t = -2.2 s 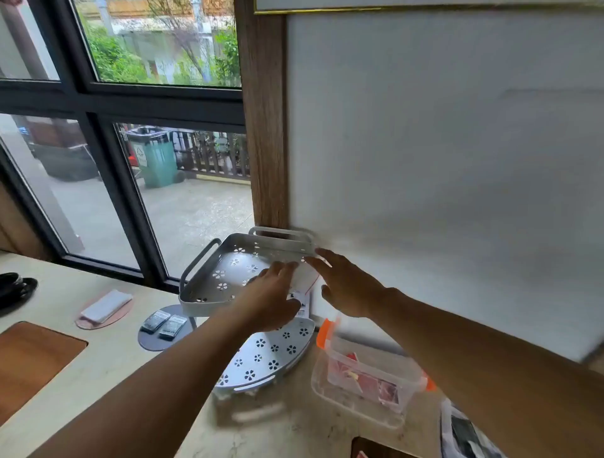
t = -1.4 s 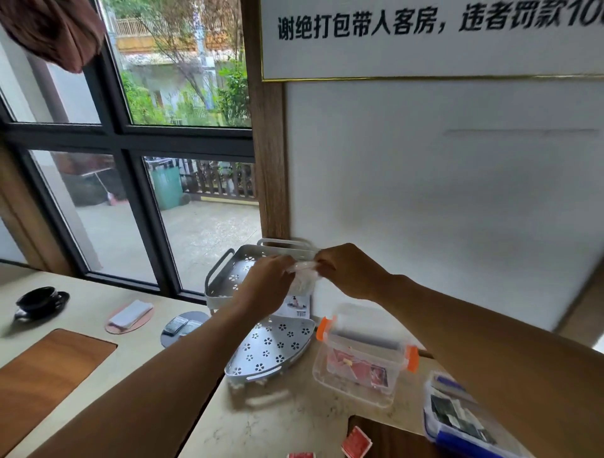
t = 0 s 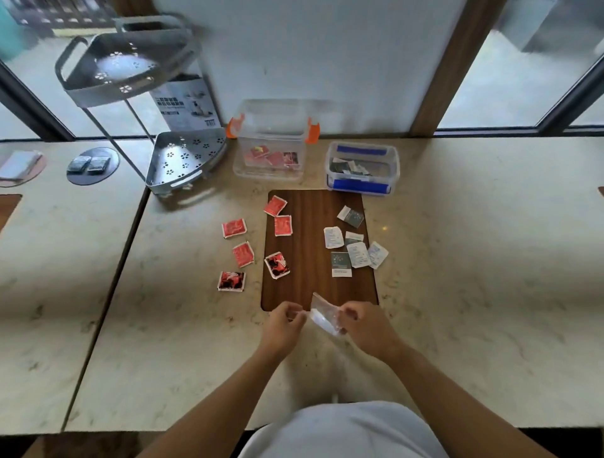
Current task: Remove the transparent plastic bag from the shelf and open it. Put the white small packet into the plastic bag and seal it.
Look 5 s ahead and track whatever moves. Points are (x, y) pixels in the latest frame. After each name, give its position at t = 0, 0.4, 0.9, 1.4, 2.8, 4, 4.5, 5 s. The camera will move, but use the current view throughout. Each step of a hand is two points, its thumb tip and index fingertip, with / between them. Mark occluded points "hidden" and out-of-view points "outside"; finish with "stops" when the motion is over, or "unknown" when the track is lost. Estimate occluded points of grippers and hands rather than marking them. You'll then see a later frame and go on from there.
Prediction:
transparent plastic zip bag: (326, 315) (327, 318) (329, 314) (324, 326) (325, 344) (332, 312) (324, 281) (354, 212)
small white and grey packet: (324, 323) (330, 331) hidden hidden hidden (338, 330) (328, 300) (351, 226)
left hand: (305, 310)/(303, 308) (314, 308)/(321, 315) (323, 311)/(327, 315) (323, 319)/(329, 325) (321, 329)/(324, 341) (327, 348)/(326, 308) (323, 296)/(329, 292) (343, 218)/(349, 225)
right hand: (339, 313)/(337, 324) (336, 311)/(334, 315) (335, 310)/(331, 317) (324, 320)/(326, 329) (323, 330)/(327, 344) (339, 302)/(338, 312) (358, 277)/(354, 283) (362, 230)/(359, 238)

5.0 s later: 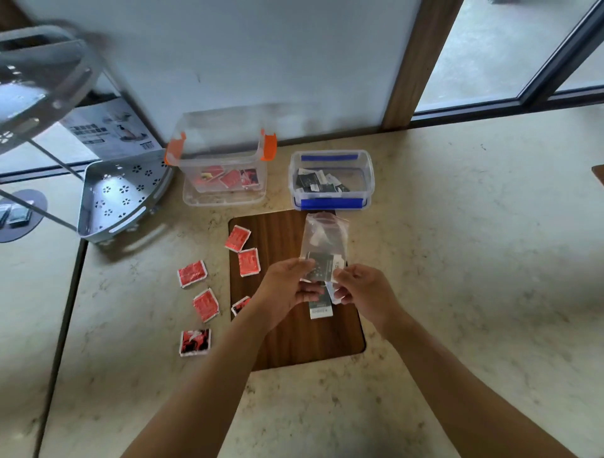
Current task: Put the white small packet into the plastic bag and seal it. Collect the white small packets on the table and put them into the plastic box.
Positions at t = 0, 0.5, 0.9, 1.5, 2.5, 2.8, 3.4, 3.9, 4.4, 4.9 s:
transparent plastic zip bag: (325, 250) (335, 177) (332, 184) (329, 190) (441, 411) (442, 400) (442, 400) (442, 400) (442, 400) hidden
small white and grey packet: (323, 267) (331, 186) hidden hidden hidden hidden hidden hidden hidden hidden
left hand: (311, 261)/(320, 267) (314, 187)/(322, 202) (316, 180)/(323, 193) (314, 215)/(318, 217) (419, 441)/(415, 453) (407, 430)/(402, 444) (325, 357)/(330, 367) (298, 320)/(299, 318) (306, 305)/(313, 306) (309, 308)/(313, 318)
right hand: (336, 271)/(334, 281) (343, 190)/(342, 202) (347, 183)/(345, 193) (343, 213)/(343, 216) (463, 433)/(466, 425) (463, 426)/(468, 415) (353, 326)/(353, 323) (315, 306)/(328, 306) (323, 305)/(327, 309) (327, 307)/(327, 314)

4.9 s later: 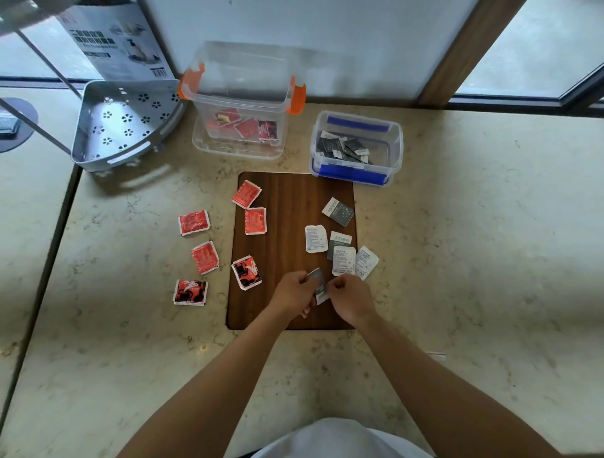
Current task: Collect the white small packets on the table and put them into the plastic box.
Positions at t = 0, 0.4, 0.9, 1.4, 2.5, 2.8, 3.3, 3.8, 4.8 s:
small white and grey packet: (343, 261) (343, 261) (343, 261) (330, 268) hidden hidden hidden hidden hidden
small white and grey packet: (365, 263) (365, 263) (365, 263) (365, 263) (345, 275) (308, 284) (307, 278) (303, 280) hidden
small white and grey packet: (339, 243) (339, 243) (339, 243) (339, 243) (339, 243) (339, 243) (339, 243) (336, 256) (294, 278)
left hand: (313, 278)/(315, 289) (308, 282)/(316, 278) (310, 287)/(314, 280) (306, 280)/(309, 269) (309, 279)/(312, 272) (307, 286)/(317, 273) (299, 287)/(305, 270) (301, 287)/(308, 268) (288, 272)/(299, 267)
right hand: (330, 280)/(329, 287) (330, 268)/(326, 270) (341, 257)/(361, 249) (323, 266)/(332, 260) (343, 265)/(345, 256) (315, 272)/(309, 261) (333, 258)/(350, 236) (339, 250)/(338, 247) (314, 252)/(312, 246)

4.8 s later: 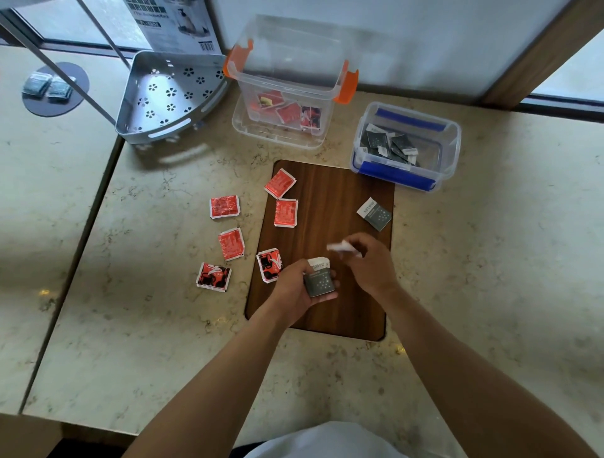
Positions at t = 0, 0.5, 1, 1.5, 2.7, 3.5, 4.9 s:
small white and grey packet: (343, 247) (342, 270) (330, 272) (325, 269) hidden hidden hidden
small white and grey packet: (374, 214) (374, 214) (374, 214) (374, 214) (360, 235) (396, 146) hidden
left hand: (314, 271)/(325, 267) (321, 259)/(338, 272) (322, 253)/(339, 262) (313, 241)/(333, 257) (351, 224)/(353, 226) (389, 140)/(386, 137) (252, 253)/(257, 260)
right hand: (343, 254)/(342, 248) (346, 271)/(337, 276) (324, 275)/(325, 261) (373, 214)/(385, 199) (366, 232)/(371, 225) (414, 140)/(411, 141) (294, 255)/(295, 247)

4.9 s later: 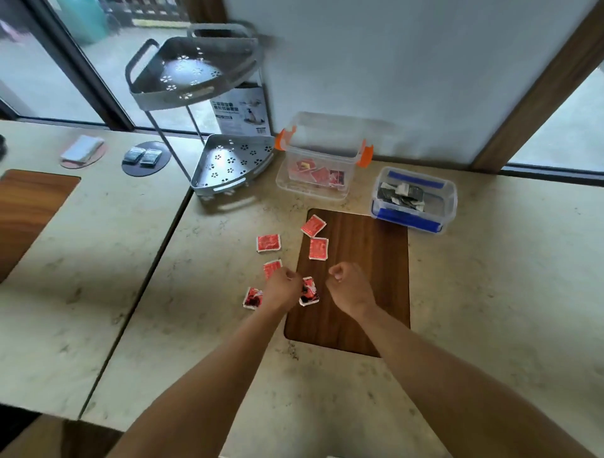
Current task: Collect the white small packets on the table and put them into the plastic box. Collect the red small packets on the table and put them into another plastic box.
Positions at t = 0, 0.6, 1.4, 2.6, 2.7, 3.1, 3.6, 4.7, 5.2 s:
small red packet: (254, 298) (252, 296) (246, 327) (244, 305) (244, 304) hidden hidden hidden hidden
small red packet: (309, 291) (305, 290) (253, 298) (239, 295) (238, 294) hidden hidden hidden hidden
small red packet: (273, 268) (273, 268) (273, 268) (270, 273) (269, 273) (247, 290) (247, 277) (269, 266) (274, 270)
small red packet: (269, 243) (269, 243) (269, 243) (269, 243) (269, 243) (269, 243) (269, 243) (284, 255) (296, 268)
left hand: (294, 274)/(297, 282) (270, 300)/(277, 303) (243, 310)/(251, 309) (241, 281)/(248, 277) (240, 276)/(250, 278) (235, 269)/(258, 274) (240, 250)/(259, 262) (262, 244)/(280, 254) (268, 249)/(284, 261)
right hand: (328, 277)/(328, 272) (305, 294)/(319, 287) (261, 307)/(260, 304) (269, 278)/(282, 269) (268, 277)/(278, 271) (249, 296)/(248, 292) (276, 249)/(278, 240) (287, 251)/(282, 247) (287, 258)/(288, 252)

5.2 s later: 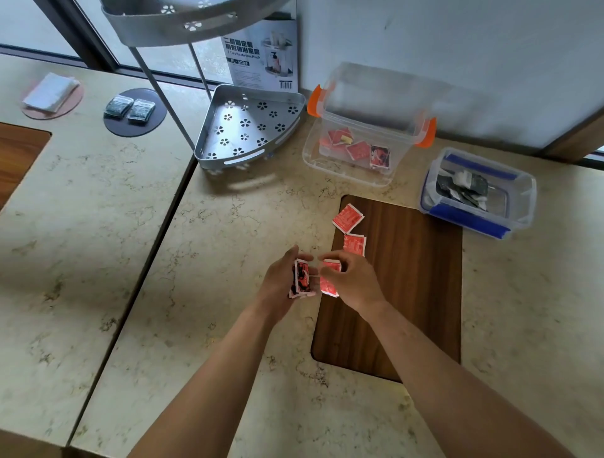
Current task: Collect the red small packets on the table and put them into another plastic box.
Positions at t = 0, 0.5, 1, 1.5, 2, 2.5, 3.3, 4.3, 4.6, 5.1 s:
small red packet: (330, 278) (306, 267) (313, 268) hidden hidden hidden hidden hidden hidden hidden
small red packet: (354, 246) (352, 247) (348, 261) (317, 257) (310, 257) hidden hidden hidden hidden hidden
small red packet: (347, 218) (347, 218) (347, 218) (347, 218) (343, 229) (318, 270) (362, 262) (361, 125) (363, 127) (389, 104)
left hand: (296, 249)/(313, 264) (295, 232)/(317, 248) (302, 233)/(320, 250) (302, 224)/(326, 240) (291, 225)/(317, 240) (316, 243)/(332, 254) (358, 257)/(359, 246) (355, 127)/(347, 117) (359, 130)/(351, 121) (391, 67)/(378, 53)
right hand: (321, 265)/(321, 257) (347, 249)/(355, 232) (353, 250)/(355, 246) (336, 230)/(330, 227) (342, 230)/(350, 222) (329, 259)/(321, 255) (369, 259)/(364, 247) (380, 124)/(382, 118) (375, 121)/(380, 118) (424, 64)/(424, 57)

